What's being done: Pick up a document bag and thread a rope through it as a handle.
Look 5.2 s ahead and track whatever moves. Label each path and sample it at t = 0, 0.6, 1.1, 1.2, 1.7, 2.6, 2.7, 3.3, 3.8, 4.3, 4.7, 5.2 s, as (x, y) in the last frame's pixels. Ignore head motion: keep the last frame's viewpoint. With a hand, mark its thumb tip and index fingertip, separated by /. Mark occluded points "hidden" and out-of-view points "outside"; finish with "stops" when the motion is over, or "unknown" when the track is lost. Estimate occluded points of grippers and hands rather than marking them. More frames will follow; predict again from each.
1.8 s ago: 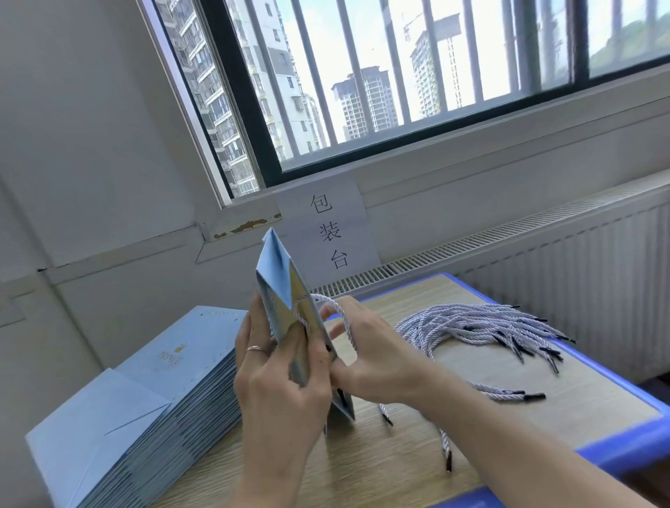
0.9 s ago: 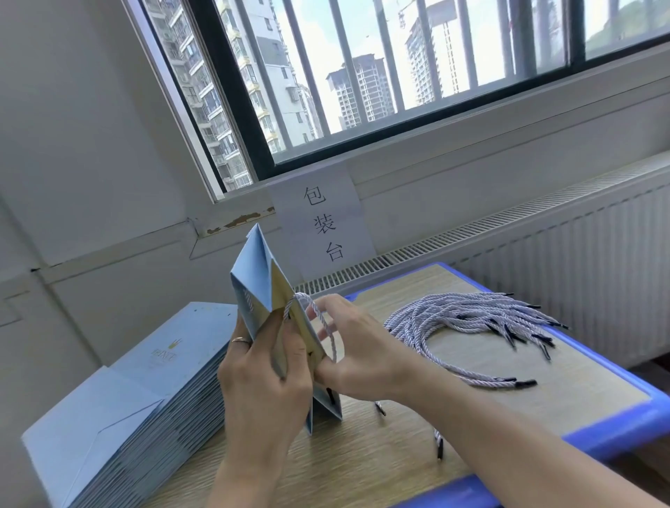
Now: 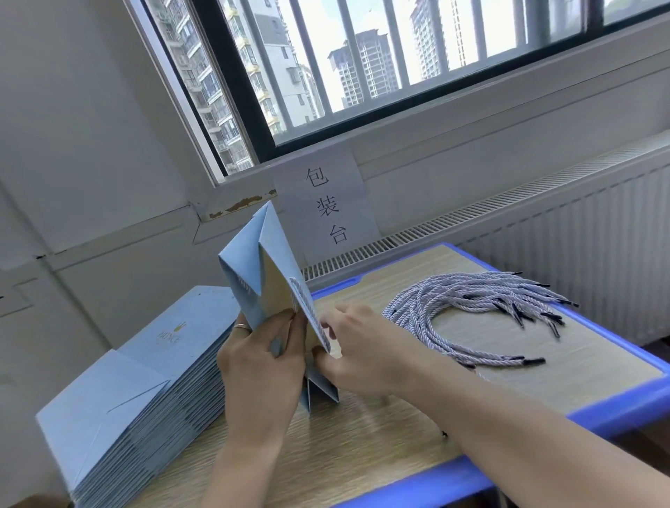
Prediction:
light blue paper bag: (274, 293) (274, 296) (273, 295) (273, 295) (273, 295) (283, 302) (290, 308) (234, 287) (258, 282) (340, 226) (379, 218) (382, 253)
white twisted rope with black tips: (311, 311) (303, 314) (303, 314) (303, 314) (302, 313) (303, 310) (303, 316) (235, 316) (268, 308) (359, 244) (397, 236) (392, 266)
left hand: (298, 317)/(303, 320) (293, 318)/(298, 349) (300, 326)/(301, 355) (298, 326)/(302, 359) (297, 329)/(298, 358) (245, 267)/(225, 266) (301, 218)/(220, 201) (139, 287)/(131, 281) (181, 325)/(183, 327) (304, 259)/(291, 258) (356, 244)/(347, 247) (372, 267)/(360, 272)
right hand: (316, 352)/(332, 347) (315, 355)/(341, 362) (317, 355)/(346, 362) (316, 354)/(343, 362) (315, 355)/(344, 360) (302, 358)/(336, 362) (300, 360)/(334, 364) (283, 345)/(304, 306) (342, 279)/(348, 256) (410, 218)/(411, 208) (432, 218)/(440, 210) (410, 254)/(438, 262)

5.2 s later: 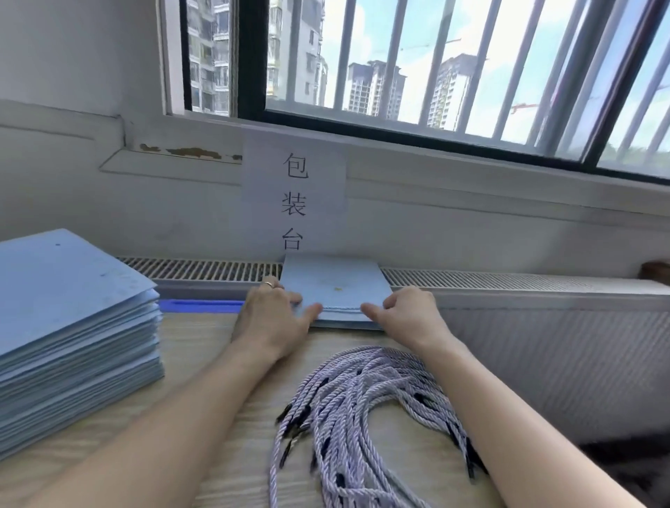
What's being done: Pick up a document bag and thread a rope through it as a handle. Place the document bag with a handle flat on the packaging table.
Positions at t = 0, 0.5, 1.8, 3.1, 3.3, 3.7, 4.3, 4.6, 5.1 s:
white twisted rope with black tips: hidden hidden hidden (345, 323) (355, 314) (376, 296) (357, 306) (333, 311) (295, 355)
left hand: (318, 301)/(301, 299) (331, 303)/(301, 298) (288, 286)/(289, 293) (328, 363)/(319, 352) (343, 380)/(325, 344) (339, 378)/(346, 371) (340, 359)/(337, 373) (270, 312)/(277, 326) (289, 331)/(261, 355)
right hand: (367, 304)/(394, 327) (349, 312)/(384, 320) (402, 285)/(390, 285) (357, 299)/(348, 293) (368, 295)/(357, 310) (383, 270)/(368, 277) (374, 278)/(363, 290) (386, 309)/(387, 332) (294, 368)/(278, 356)

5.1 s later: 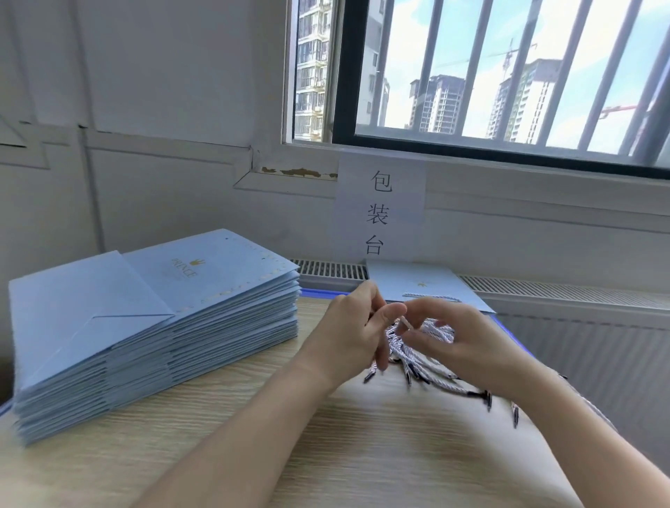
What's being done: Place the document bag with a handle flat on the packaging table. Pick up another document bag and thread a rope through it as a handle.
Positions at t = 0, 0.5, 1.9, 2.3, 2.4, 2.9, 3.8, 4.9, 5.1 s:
light blue paper bag: (147, 288) (147, 288) (343, 247) (321, 247) (324, 262) (319, 305) (322, 286) (332, 288) (334, 294)
white twisted rope with black tips: (406, 323) (423, 326) (396, 361) (357, 331) (352, 332) (379, 328) (415, 386) (405, 396) (389, 383)
left hand: (403, 303)/(382, 319) (357, 271)/(346, 277) (377, 183)/(391, 173) unknown
right hand: (402, 335)/(393, 323) (429, 326)/(424, 337) (379, 358)/(401, 348) (325, 325)/(360, 307) (320, 318)/(352, 305) (341, 312)/(365, 313) (383, 258)/(402, 293) (372, 271)/(375, 284) (349, 316)/(374, 298)

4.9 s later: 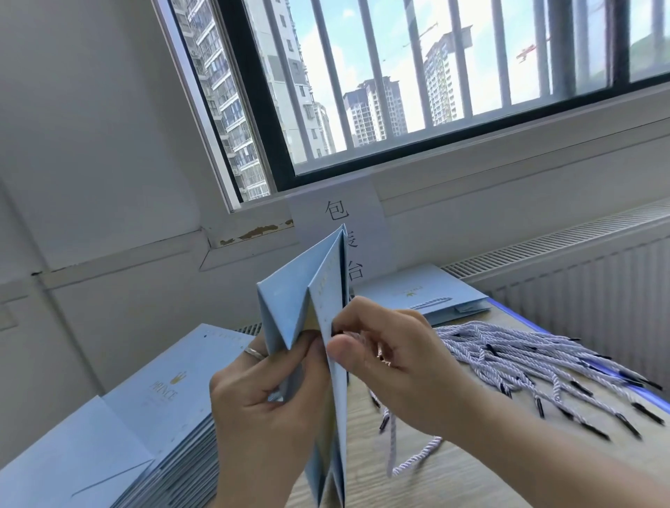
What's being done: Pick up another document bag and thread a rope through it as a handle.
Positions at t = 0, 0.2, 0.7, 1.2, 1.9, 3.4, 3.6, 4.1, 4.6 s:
light blue paper bag: (314, 346) (317, 352) (316, 358) (322, 354) (305, 346) (323, 345) (320, 345) (323, 343) (328, 342)
white twisted rope with black tips: (400, 463) (379, 454) (362, 378) (363, 354) (323, 380) (351, 366) (353, 363) (373, 351) (368, 343)
left hand: (330, 348)/(342, 339) (329, 341)/(337, 330) (320, 357)/(328, 349) (333, 399)/(326, 429) (339, 432)/(343, 439) (352, 423)/(374, 410) (351, 422)/(375, 421) (363, 421)/(371, 410) (351, 437)/(362, 437)
right hand: (320, 340)/(336, 344) (318, 394)/(341, 356) (317, 411)/(353, 379) (364, 385)/(385, 383) (373, 412)/(384, 425) (375, 408)/(379, 407) (366, 405)/(364, 405) (363, 405)/(358, 395) (345, 403)/(345, 339)

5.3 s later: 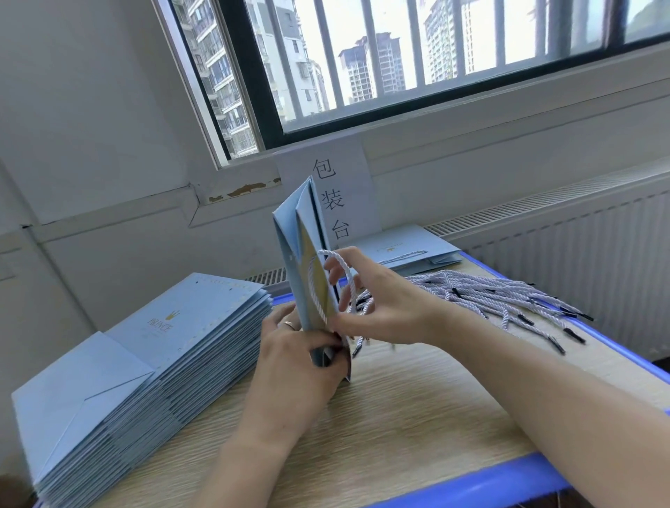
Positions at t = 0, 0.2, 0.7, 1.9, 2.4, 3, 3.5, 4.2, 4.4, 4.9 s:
light blue paper bag: (312, 277) (314, 280) (304, 273) (299, 274) (298, 276) (298, 276) (302, 265) (300, 280) (297, 303) (289, 272)
white twisted rope with black tips: (348, 274) (355, 270) (330, 275) (321, 290) (318, 289) (315, 291) (316, 283) hidden hidden hidden
left hand: (345, 354)/(355, 350) (336, 325)/(339, 299) (304, 284)/(313, 290) (316, 308)/(325, 319) (315, 322)/(315, 346) (309, 320)/(312, 344) (310, 312)/(315, 335) (270, 184)/(258, 244) (270, 210)/(274, 263) (293, 284)/(306, 268)
right hand: (325, 317)/(322, 270) (338, 307)/(326, 279) (319, 323)/(320, 284) (329, 340)/(369, 347) (328, 342)/(370, 347) (332, 345)/(373, 347) (306, 355)/(370, 348) (313, 269)/(325, 230) (324, 281)/(330, 278) (320, 349)/(321, 310)

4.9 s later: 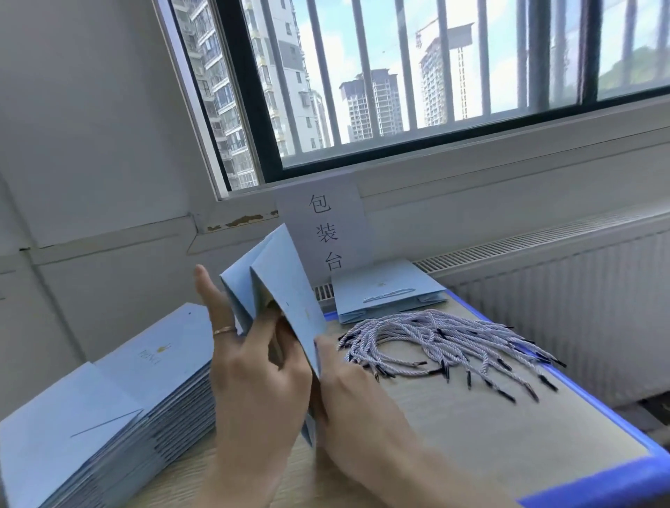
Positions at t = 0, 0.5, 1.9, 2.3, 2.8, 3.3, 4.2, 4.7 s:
light blue paper bag: (281, 314) (277, 318) (269, 324) (275, 326) (275, 323) (277, 319) (290, 317) (291, 315)
white twisted rope with black tips: hidden (357, 334) (323, 333) (323, 335) (326, 318) (319, 314) (333, 321) (335, 325)
left hand: (283, 327)/(297, 311) (274, 319)/(291, 319) (271, 311)/(291, 340) (288, 316)/(295, 301) (286, 352)/(293, 360) (282, 370)/(295, 370) (313, 377)/(327, 373) (318, 377)/(332, 375)
right hand: (307, 390)/(310, 351) (357, 324)/(353, 329) (300, 301)/(296, 300) (299, 302)/(293, 301) (326, 357)/(340, 365) (339, 340)/(321, 357) (328, 364)/(333, 355) (329, 363)/(332, 358)

